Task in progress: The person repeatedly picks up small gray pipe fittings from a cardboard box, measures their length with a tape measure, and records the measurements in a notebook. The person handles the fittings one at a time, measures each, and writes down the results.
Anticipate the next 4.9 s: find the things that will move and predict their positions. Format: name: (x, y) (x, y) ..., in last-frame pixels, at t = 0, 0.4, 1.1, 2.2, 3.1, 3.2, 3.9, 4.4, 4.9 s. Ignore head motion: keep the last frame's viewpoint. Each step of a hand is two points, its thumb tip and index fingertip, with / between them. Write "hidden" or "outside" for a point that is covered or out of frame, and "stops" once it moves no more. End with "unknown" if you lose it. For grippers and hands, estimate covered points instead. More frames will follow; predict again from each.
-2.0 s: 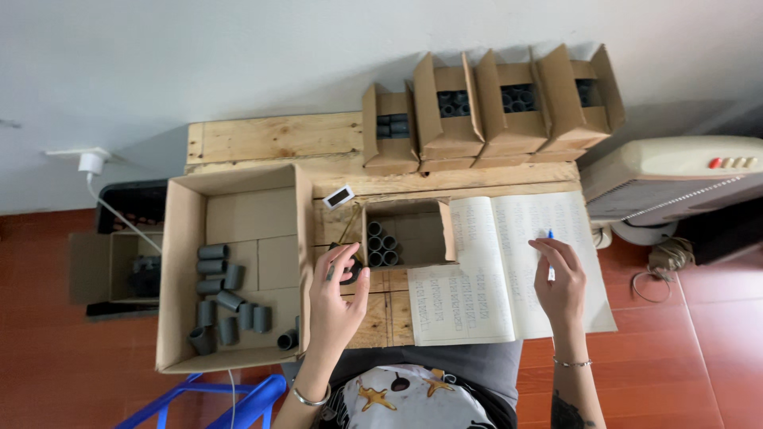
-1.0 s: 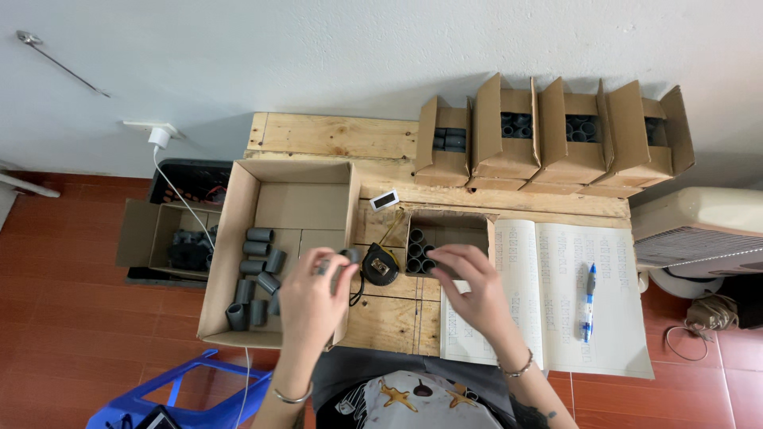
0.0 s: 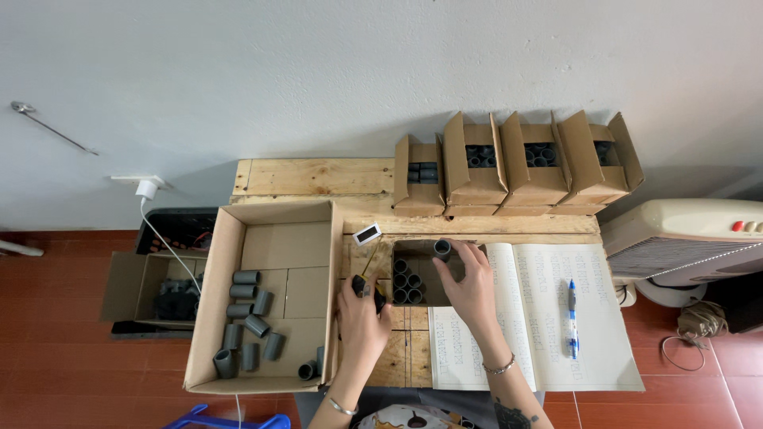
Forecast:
black and yellow tape measure: (371, 296) (384, 302) (418, 316) (419, 315) (422, 314) stops
left hand: (386, 305)/(373, 274) (402, 306)/(385, 275) (430, 324)/(426, 285) (430, 324)/(425, 286) (433, 328)/(425, 284) stops

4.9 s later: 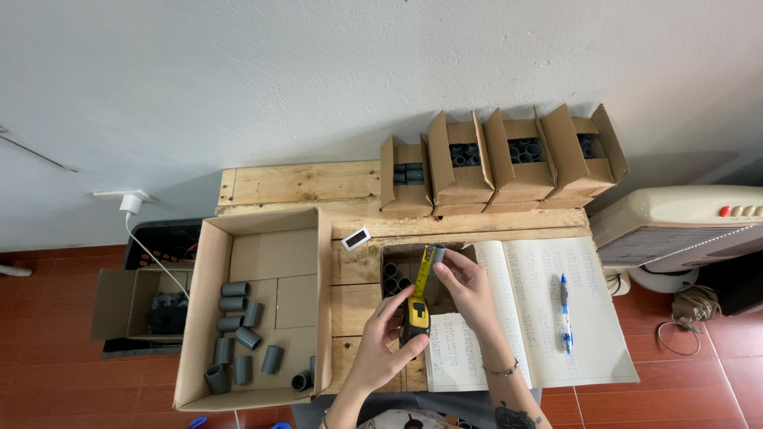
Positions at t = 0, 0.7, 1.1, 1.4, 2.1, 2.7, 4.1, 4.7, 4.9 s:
right hand: (436, 265)/(430, 253) (448, 260)/(440, 233) (449, 258)/(431, 241) (449, 258)/(432, 241) (449, 259)/(432, 241) (449, 260)/(433, 240) (433, 271)/(440, 254) stops

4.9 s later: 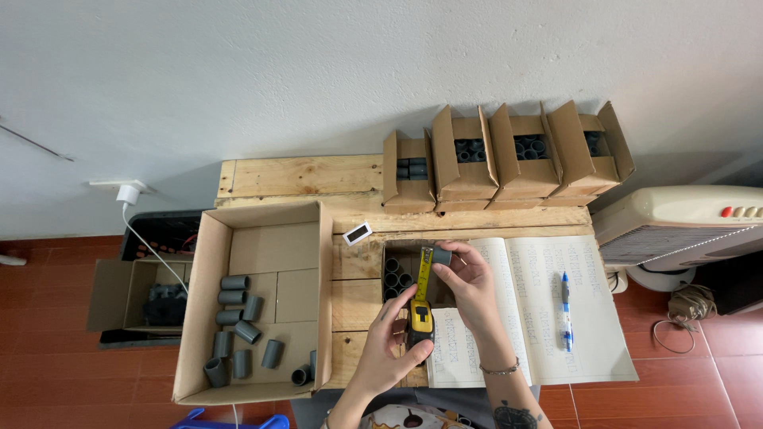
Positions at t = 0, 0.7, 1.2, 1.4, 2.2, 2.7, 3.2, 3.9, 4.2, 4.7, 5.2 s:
black and yellow tape measure: (420, 324) (356, 295) (363, 299) (362, 306) stops
blue and white pen: (566, 311) (566, 311) (566, 311) (566, 311) (566, 311) (592, 331) (595, 349) (597, 348) (572, 319) stops
gray pipe fitting: (440, 255) (433, 250) (417, 256) (421, 258) (407, 267) stops
left hand: (431, 339)/(417, 287) (371, 303)/(360, 268) (374, 305)/(373, 269) (390, 298)/(389, 278) (394, 300)/(392, 279) (398, 301)/(396, 281) (398, 300)/(397, 280) (398, 301)/(396, 281) (399, 302)/(398, 282) (397, 307)/(395, 283) (304, 370)/(304, 354)
right hand: (436, 267)/(444, 250) (443, 258)/(439, 233) (421, 264)/(422, 246) (411, 260)/(421, 250) (548, 287)/(553, 271) (592, 333)/(592, 322) (554, 344)/(550, 345) (565, 329)/(563, 322) (585, 312)/(567, 292) (584, 306)/(568, 287) (494, 271)/(480, 261)

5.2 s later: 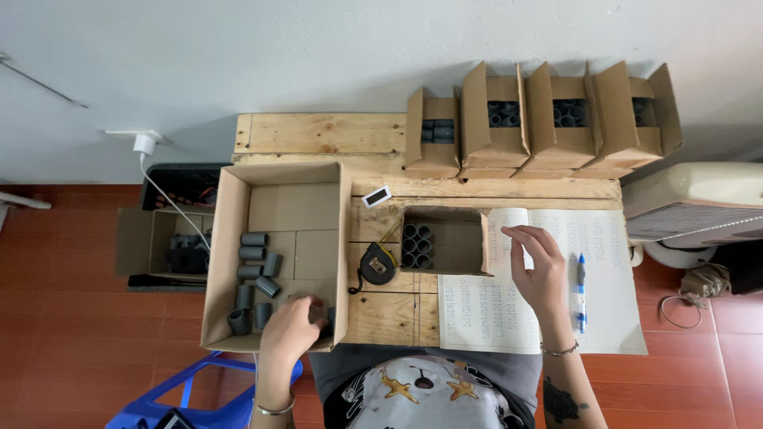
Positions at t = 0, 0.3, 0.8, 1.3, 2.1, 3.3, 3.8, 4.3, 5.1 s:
black and yellow tape measure: (378, 265) (378, 265) (376, 262) (374, 259) (425, 278) (429, 280) stops
gray pipe fitting: (320, 325) (313, 314) (400, 252) (453, 210) (461, 217) (460, 220) (461, 220) (458, 214) (460, 213)
left hand: (321, 322)/(321, 307) (314, 319)/(319, 315) (403, 253)/(401, 242) (402, 279)/(389, 246) (441, 285)/(437, 248) (446, 288)/(444, 251) (448, 288)/(446, 253) (446, 293)/(441, 250) (450, 291)/(442, 248)
right hand: (517, 240)/(505, 230) (488, 226)/(475, 219) (412, 249)/(403, 238) (448, 223)/(453, 205) (457, 227)/(459, 206) (459, 230)/(460, 207) (460, 230)/(461, 207) (457, 225)/(447, 219) (459, 223)/(445, 220)

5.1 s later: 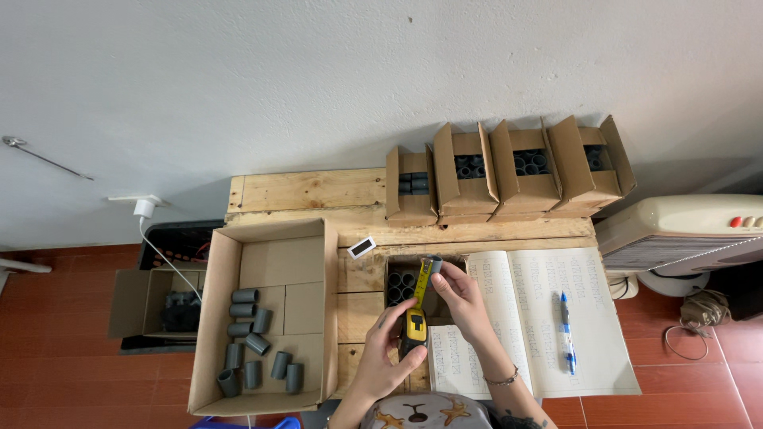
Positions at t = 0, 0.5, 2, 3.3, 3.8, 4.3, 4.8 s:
right hand: (433, 275)/(421, 272) (434, 275)/(422, 273) (448, 267)/(436, 260) (446, 271)/(430, 258) (446, 270)/(431, 258) (440, 275)/(440, 259) (436, 280)/(439, 258)

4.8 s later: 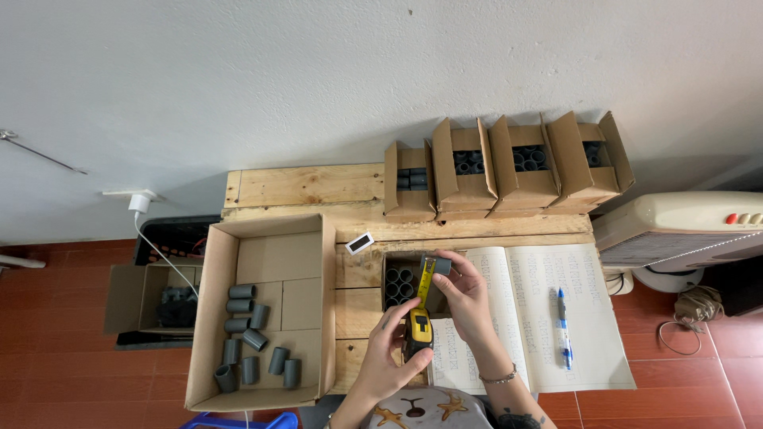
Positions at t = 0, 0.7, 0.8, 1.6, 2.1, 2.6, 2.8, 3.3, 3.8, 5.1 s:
black and yellow tape measure: (418, 331) (420, 331) (420, 331) (420, 331) (391, 319) (361, 302) (363, 302) (357, 306) stops
blue and white pen: (564, 328) (564, 328) (564, 328) (564, 328) (564, 328) (564, 328) (564, 328) (564, 328) (564, 328) (577, 352)
gray pipe fitting: (439, 266) (440, 266) (440, 267) (440, 266) (440, 263) (444, 265) (439, 270) (426, 301) (423, 306) (423, 306)
left hand: (432, 348)/(421, 300) (432, 347)/(423, 301) (432, 347)/(422, 300) (433, 346)/(422, 301) (404, 337)/(392, 294) (377, 314)/(365, 280) (379, 315)/(365, 281) (398, 312)/(392, 284) stops
right hand: (434, 276)/(438, 254) (435, 277)/(437, 255) (434, 277)/(437, 256) (435, 277)/(438, 256) (443, 271)/(440, 248) (450, 271)/(448, 247) (444, 278)/(439, 262) (424, 301)/(420, 291) (467, 283)/(458, 270) (545, 350)/(545, 354)

